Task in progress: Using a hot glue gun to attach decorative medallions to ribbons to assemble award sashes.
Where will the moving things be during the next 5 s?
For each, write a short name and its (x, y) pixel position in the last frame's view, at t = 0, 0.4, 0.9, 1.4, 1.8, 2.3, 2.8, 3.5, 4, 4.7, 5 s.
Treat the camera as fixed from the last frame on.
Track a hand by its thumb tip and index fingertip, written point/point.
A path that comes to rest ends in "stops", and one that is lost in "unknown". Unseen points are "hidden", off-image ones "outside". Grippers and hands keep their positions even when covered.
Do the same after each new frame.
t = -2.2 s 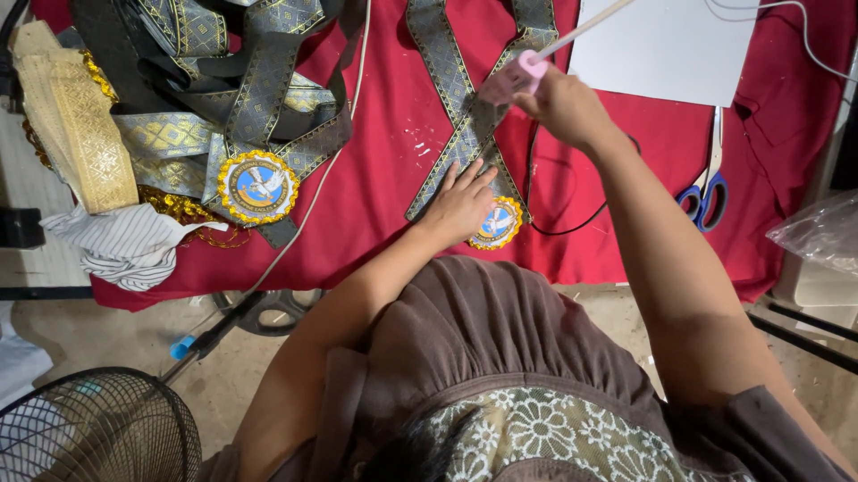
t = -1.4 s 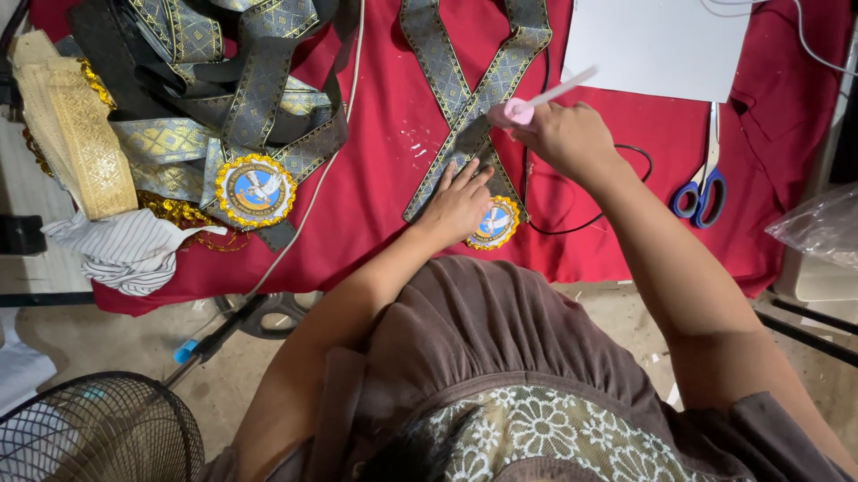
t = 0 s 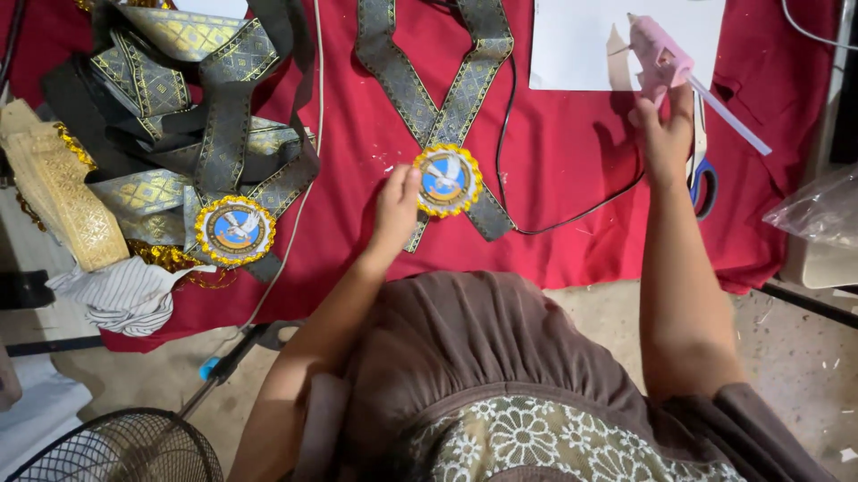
gold-rimmed blue medallion: (445, 179) (449, 168) (449, 174) (447, 143) stops
left hand: (415, 171)/(420, 173) (417, 159)/(424, 166) (420, 175)/(418, 169) (417, 142)/(412, 137) (418, 141)/(413, 135) stops
right hand: (643, 101)/(668, 71) (520, 174)/(518, 166) (475, 166)/(471, 163) (474, 133)/(477, 123) stops

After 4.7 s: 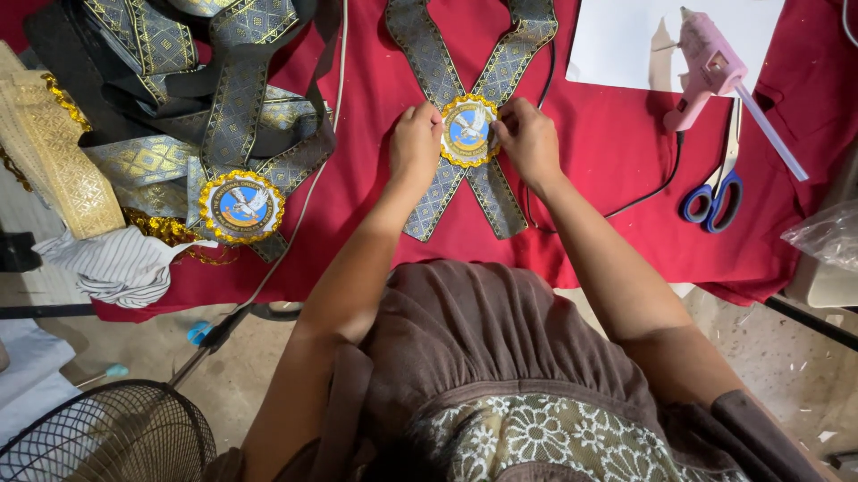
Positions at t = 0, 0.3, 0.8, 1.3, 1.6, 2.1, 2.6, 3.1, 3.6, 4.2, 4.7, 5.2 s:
left hand: (441, 123)/(433, 119) (441, 123)/(433, 120) (441, 124)/(433, 118) (436, 132)/(453, 111) (438, 136)/(451, 112) (450, 142)/(474, 113) (461, 156)/(468, 118) (461, 161)/(469, 122) (460, 163)/(469, 124) (483, 162)/(482, 115) (485, 162)/(483, 113) (450, 158)/(441, 113)
right hand: (495, 124)/(505, 115) (495, 124)/(506, 116) (494, 125)/(506, 116) (490, 136)/(475, 105) (483, 140)/(470, 112) (476, 163)/(472, 133) (477, 167)/(473, 133) (479, 172)/(472, 137) (477, 179)/(471, 141) (500, 114)/(500, 103) (606, 126)/(612, 140) (451, 175)/(457, 134)

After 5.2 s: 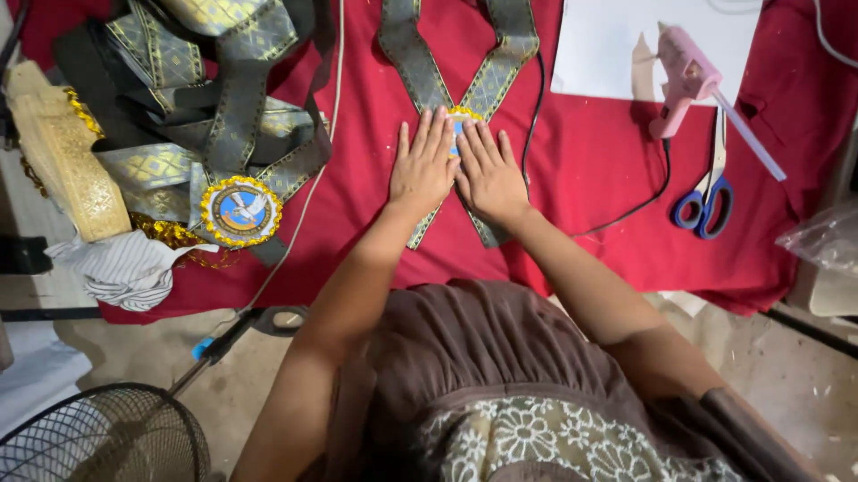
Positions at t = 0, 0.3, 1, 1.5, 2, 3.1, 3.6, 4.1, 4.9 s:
gold-rimmed blue medallion: (459, 138) (458, 139) (460, 150) (472, 158) (469, 169) (477, 164) (474, 162) (450, 145) (470, 175)
grey and gold patterned ribbon sash: (483, 96) (483, 96) (483, 96) (495, 107) (479, 113) (486, 111) (477, 101) (474, 94) (482, 123)
left hand: (457, 160)/(447, 118) (456, 162)/(447, 120) (427, 147)/(416, 129) (444, 151)/(446, 151) (442, 161)/(437, 165) (403, 134)/(421, 136) (458, 148)/(466, 137) (422, 148)/(429, 155) (416, 236)/(413, 236)
right hand: (457, 176)/(463, 137) (458, 175)/(462, 135) (479, 200)/(469, 173) (502, 161)/(500, 147) (487, 164)/(481, 153) (498, 157)/(491, 153) (501, 150)/(491, 149) (480, 190)/(472, 192) (491, 181)/(484, 175)

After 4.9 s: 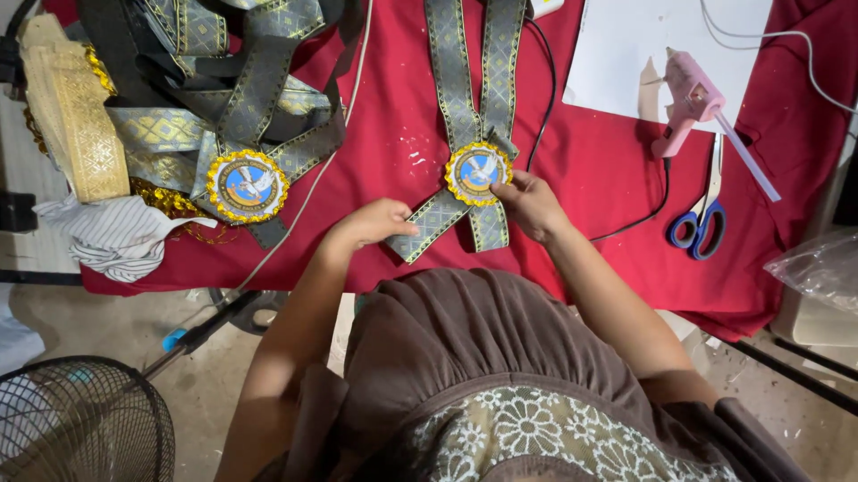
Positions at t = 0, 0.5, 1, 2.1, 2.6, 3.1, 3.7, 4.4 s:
gold-rimmed blue medallion: (479, 173) (480, 175) (497, 172) (487, 134) (487, 134) (478, 136) (441, 131) (422, 128)
grey and gold patterned ribbon sash: (493, 126) (495, 127) (506, 121) (500, 90) (494, 94) (487, 96) (483, 84) (494, 112)
left hand: (416, 230)/(413, 231) (420, 229)/(392, 240) (467, 109)/(444, 82) (469, 170)/(455, 126) (465, 209)/(467, 165) (500, 162)/(486, 122) (452, 137)/(450, 127) (411, 151)/(413, 140)
right hand: (496, 182)/(490, 177) (503, 214)/(498, 207) (520, 197)/(517, 202) (516, 182)/(527, 155) (521, 184)/(527, 165) (513, 131)/(500, 130) (505, 109)/(512, 66) (508, 141)/(503, 122)

